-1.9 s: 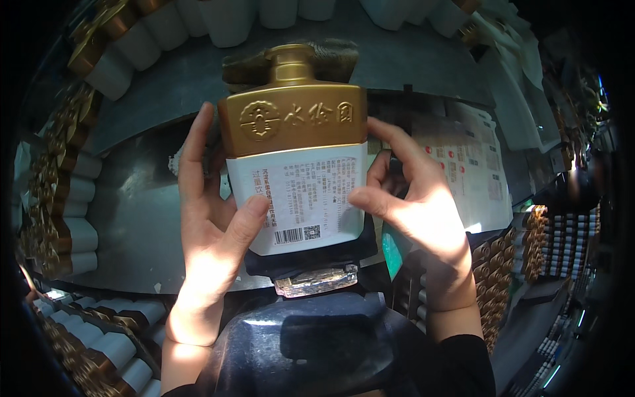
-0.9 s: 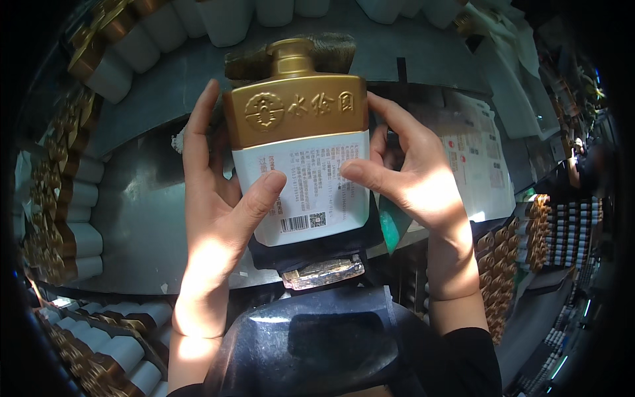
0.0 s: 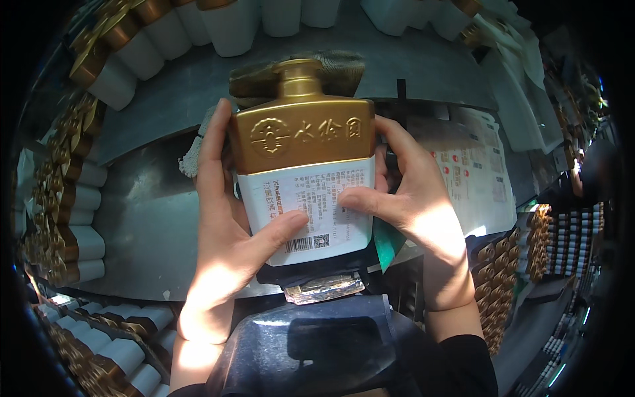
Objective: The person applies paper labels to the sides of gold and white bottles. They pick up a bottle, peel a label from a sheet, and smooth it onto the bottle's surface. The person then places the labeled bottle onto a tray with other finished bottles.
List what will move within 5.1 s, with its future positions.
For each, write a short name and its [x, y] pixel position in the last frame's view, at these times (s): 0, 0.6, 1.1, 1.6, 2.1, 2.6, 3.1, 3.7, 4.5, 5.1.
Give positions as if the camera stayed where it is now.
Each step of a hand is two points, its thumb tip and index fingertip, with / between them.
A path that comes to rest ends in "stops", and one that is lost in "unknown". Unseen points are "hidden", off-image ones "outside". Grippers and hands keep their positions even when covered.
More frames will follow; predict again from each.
gold and white bottle: [305, 165] [305, 165] [306, 164] [294, 171] [303, 171] [303, 171] [303, 171] [325, 154] [300, 169] [300, 169]
green squeegee with metal blade: [387, 238] [389, 237] [407, 236] [336, 112] [317, 300] [365, 161] [346, 318] [428, 208] [467, 241] [466, 257]
left hand: [303, 213]/[227, 106] [281, 188]/[227, 106] [299, 250]/[227, 137] [293, 249]/[233, 148] [224, 217]/[223, 171] [220, 211]/[219, 166] [296, 269]/[213, 173] [317, 244]/[313, 167] [158, 180]/[144, 146] [154, 191]/[145, 159]
right hand: [338, 196]/[361, 120] [344, 181]/[360, 120] [387, 171]/[381, 129] [325, 161]/[302, 127] [332, 263]/[310, 257] [329, 188]/[315, 176] [353, 300]/[346, 289] [385, 228]/[400, 161] [471, 217]/[468, 195] [472, 235]/[473, 210]

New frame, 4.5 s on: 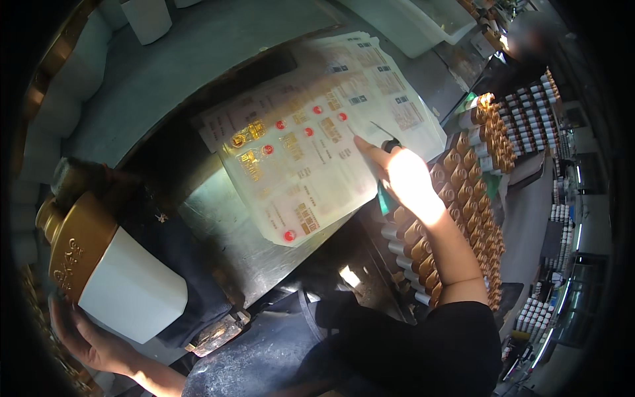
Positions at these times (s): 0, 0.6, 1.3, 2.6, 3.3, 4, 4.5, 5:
green squeegee with metal blade: [384, 194] [393, 212] [394, 212] [376, 203] [373, 218] [403, 197] [410, 198] [413, 199]
clear label with red logo: [335, 129] [335, 129] [335, 129] [335, 129] [335, 129] [335, 129] [391, 157] [395, 157]
left hand: [70, 314]/[52, 297] [73, 321]/[58, 303] [70, 318]/[53, 298] [71, 313]/[53, 296] [70, 321]/[54, 302] [70, 324]/[54, 303] [62, 304]/[45, 280] [65, 314]/[49, 290]
right hand: [379, 163]/[361, 140] [390, 181]/[375, 156] [397, 180]/[396, 165] [368, 168]/[361, 142] [372, 182]/[361, 160] [400, 162]/[396, 169] [414, 162]/[405, 176] [422, 161]/[407, 176]

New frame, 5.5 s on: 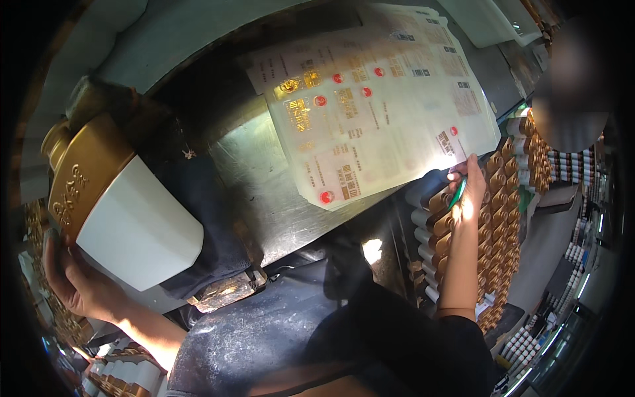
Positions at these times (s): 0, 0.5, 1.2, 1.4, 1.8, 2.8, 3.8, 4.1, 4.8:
gold and white bottle: [121, 203] [121, 203] [121, 203] [116, 200] [137, 182] [144, 177] [127, 194] [127, 194] [127, 182]
green squeegee with metal blade: [458, 191] [457, 190] [251, 348] [203, 293] [229, 278] [244, 287] [256, 280] [251, 271] [241, 277]
clear label with red logo: [450, 143] [450, 144] [145, 291] [129, 243] [134, 245] [147, 235] [145, 231] [136, 228] [145, 208]
left hand: [62, 260]/[51, 240] [63, 261]/[50, 240] [119, 302]/[103, 265] [121, 280]/[74, 219] [115, 238]/[58, 193] [144, 251]/[122, 214] [135, 255]/[113, 223] [125, 234]/[128, 212] [182, 264]/[174, 220]
right hand: [472, 153]/[459, 159] [461, 152]/[458, 163] [184, 259]/[192, 261] [141, 229]/[154, 219] [160, 214]/[162, 121] [191, 250]/[177, 135] [243, 292]/[210, 278] [233, 284]/[207, 270] [219, 289]/[202, 276]

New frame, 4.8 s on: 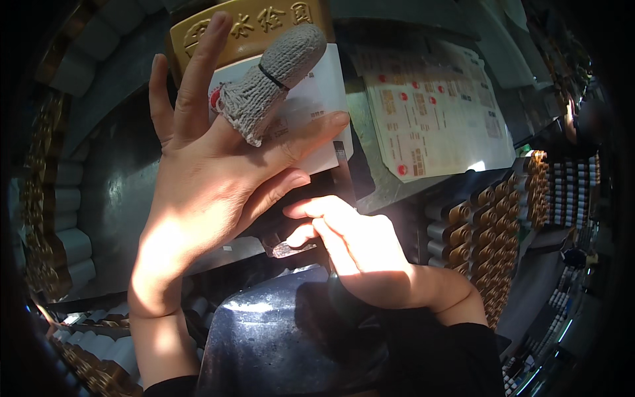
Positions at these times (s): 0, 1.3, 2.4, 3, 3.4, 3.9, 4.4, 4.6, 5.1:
green squeegee with metal blade: [352, 210] [343, 205] [386, 193] [381, 188] [403, 185] [399, 194] [377, 204] [352, 225] [342, 248]
clear label with red logo: [288, 104] [283, 107] [277, 123] [275, 126] [276, 125] [279, 122] [272, 124] stops
left hand: [309, 175]/[317, 127] [277, 137]/[321, 119] [243, 151]/[173, 68] [244, 149]/[174, 72] [191, 150]/[167, 88] [249, 174]/[183, 91] [229, 178]/[175, 104] [220, 186]/[168, 115] [217, 194]/[171, 126]
right hand: [319, 225]/[297, 211] [312, 224]/[284, 213] [324, 121]/[353, 105] [315, 122]/[353, 107] [342, 107]/[353, 109] [342, 117]/[363, 121] [351, 232]/[319, 212] [319, 243]/[293, 226] [313, 233]/[286, 218]

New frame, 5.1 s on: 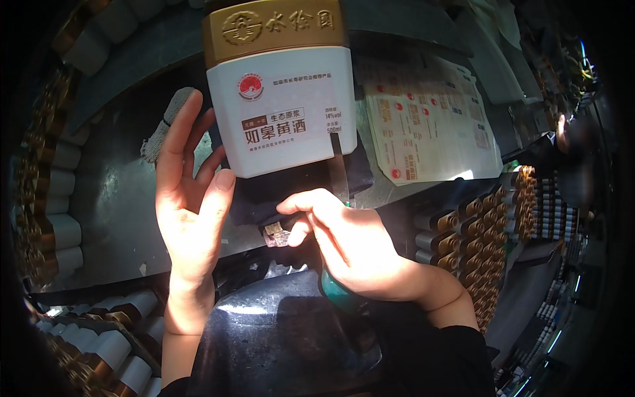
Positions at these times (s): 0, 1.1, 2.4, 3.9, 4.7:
green squeegee with metal blade: [342, 238] [342, 233] [317, 217] stops
left hand: [231, 172]/[192, 103] [235, 170]/[199, 103] [228, 168]/[198, 103] [275, 112]/[225, 34] [278, 116]/[224, 35]
right hand: [315, 223]/[289, 207] [313, 220]/[286, 205] [286, 235]/[262, 211] [285, 238]/[262, 214] [287, 242]/[263, 215]

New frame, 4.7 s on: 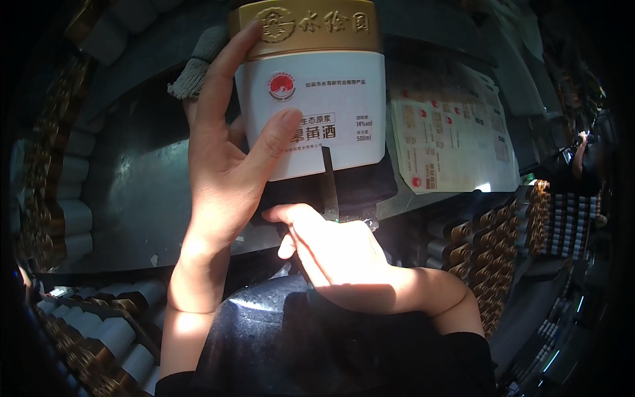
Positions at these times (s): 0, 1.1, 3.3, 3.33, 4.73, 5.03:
green squeegee with metal blade: [333, 218] [478, 120] [334, 163] [330, 173] [440, 217] [470, 207]
clear label with red logo: [320, 112] [308, 114] stops
left hand: [305, 120]/[251, 31] [289, 153]/[237, 63] [174, 178]/[156, 125] [176, 178]/[158, 126] [187, 117]/[183, 73] [157, 106]/[156, 76]
right hand: [303, 245]/[282, 217] [490, 92]/[462, 84] [348, 90]/[348, 67] [357, 95]/[359, 70] [443, 221]/[439, 209] [469, 175]/[463, 171]

